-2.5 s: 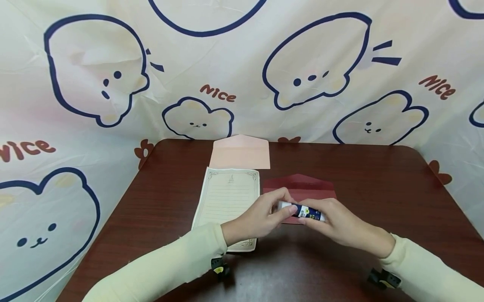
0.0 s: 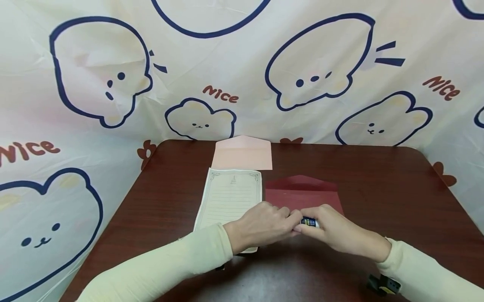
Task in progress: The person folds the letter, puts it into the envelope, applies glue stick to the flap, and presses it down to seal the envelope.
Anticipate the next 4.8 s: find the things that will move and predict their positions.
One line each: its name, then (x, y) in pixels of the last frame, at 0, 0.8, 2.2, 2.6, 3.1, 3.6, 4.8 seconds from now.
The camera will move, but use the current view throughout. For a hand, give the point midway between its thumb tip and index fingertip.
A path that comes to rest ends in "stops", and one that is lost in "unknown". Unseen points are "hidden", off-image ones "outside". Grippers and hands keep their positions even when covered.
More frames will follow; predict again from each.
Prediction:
blue and white glue stick: (306, 221) (312, 207) (315, 201) (314, 201) (315, 197) (308, 190) (296, 193)
translucent glue stick cap: hidden (286, 202) (267, 171) stops
left hand: (292, 223) (282, 199) (264, 170) (264, 172) (267, 160) (295, 186) (288, 191)
right hand: (289, 228) (303, 215) (306, 207) (305, 206) (307, 201) (300, 195) (304, 201)

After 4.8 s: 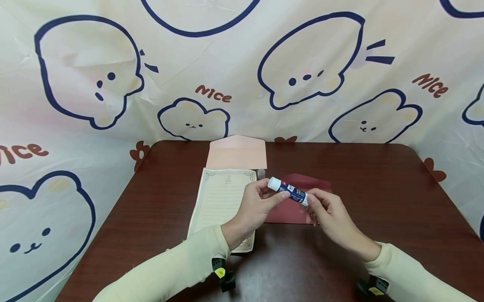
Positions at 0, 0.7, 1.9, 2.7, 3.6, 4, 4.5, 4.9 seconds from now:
blue and white glue stick: (290, 191) (290, 193) (307, 186) (299, 178) (278, 183) (276, 185) (283, 185) (293, 186)
left hand: (282, 190) (282, 192) (267, 201) (263, 211) stops
right hand: (298, 199) (298, 202) (307, 181) (296, 174) (270, 183) (269, 188) (275, 187) (285, 187)

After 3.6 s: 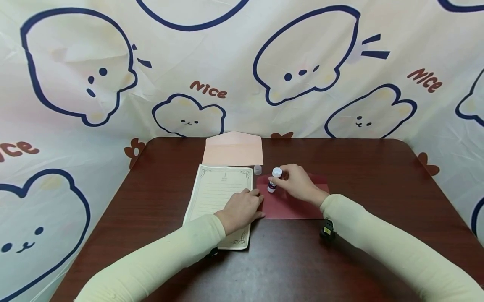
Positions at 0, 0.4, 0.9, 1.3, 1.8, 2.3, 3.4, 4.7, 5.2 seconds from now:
blue and white glue stick: (275, 180) (272, 181) (279, 182) (289, 182) (301, 183) (313, 183) (310, 177) (276, 182) (290, 183)
right hand: (266, 180) (265, 184) (272, 184) (281, 184) (294, 184) (305, 185) (301, 178) (269, 184) (282, 185)

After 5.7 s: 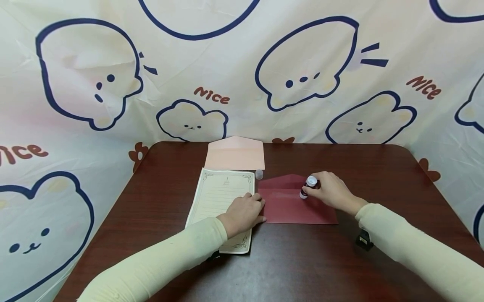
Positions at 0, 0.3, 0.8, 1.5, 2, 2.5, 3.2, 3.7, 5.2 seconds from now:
blue and white glue stick: (308, 187) (315, 187) (318, 187) (312, 183) (300, 180) (288, 179) (283, 184) (281, 185) (288, 187)
left hand: (260, 211) (260, 211) (261, 211) (260, 212) (266, 201) (277, 175) (273, 179) (271, 180) (268, 178)
right hand: (300, 188) (306, 189) (311, 188) (309, 181) (298, 178) (286, 180) (287, 191) (286, 191) (283, 197)

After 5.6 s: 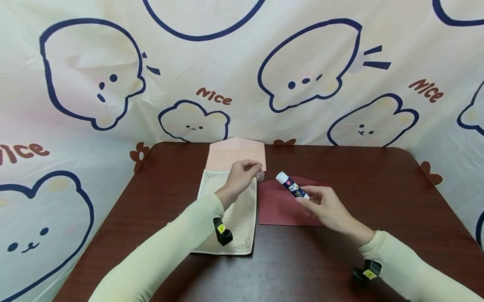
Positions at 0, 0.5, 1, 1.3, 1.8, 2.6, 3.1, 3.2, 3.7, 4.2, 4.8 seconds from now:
blue and white glue stick: (293, 186) (292, 188) (293, 188) (294, 186) (292, 185) (292, 190) (292, 195) (291, 196) (292, 201) (289, 205) (286, 206)
translucent glue stick cap: (260, 176) (261, 176) (261, 171) (263, 164) (274, 170) (271, 178) (271, 187) (271, 188) (270, 197) stops
left hand: (257, 166) (256, 168) (258, 169) (259, 160) (270, 168) (265, 175) (267, 185) (267, 188) (265, 198) (267, 203) (266, 203)
right hand: (290, 197) (290, 199) (291, 198) (292, 196) (291, 197) (291, 196) (292, 200) (292, 201) (291, 204) (286, 209) (283, 209)

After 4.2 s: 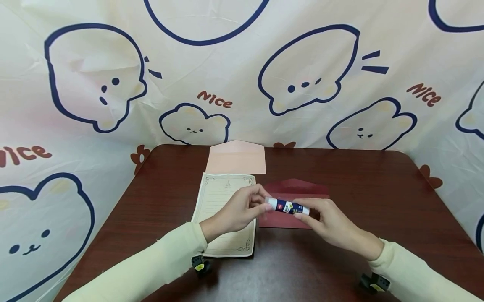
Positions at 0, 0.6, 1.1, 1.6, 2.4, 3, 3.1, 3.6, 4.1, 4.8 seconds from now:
blue and white glue stick: (289, 207) (286, 208) (285, 207) (289, 212) (311, 197) (335, 188) (340, 187) (355, 186) (364, 189) (364, 189)
translucent glue stick cap: (271, 203) (270, 203) (268, 201) (276, 203) (302, 188) (328, 177) (333, 176) (350, 176) (359, 178) (359, 179)
left hand: (267, 205) (266, 205) (265, 204) (272, 202) (273, 206) (276, 214) (276, 215) (274, 218) stops
right hand: (286, 211) (283, 211) (281, 212) (282, 216) (308, 203) (330, 192) (334, 191) (351, 190) (360, 191) (359, 194)

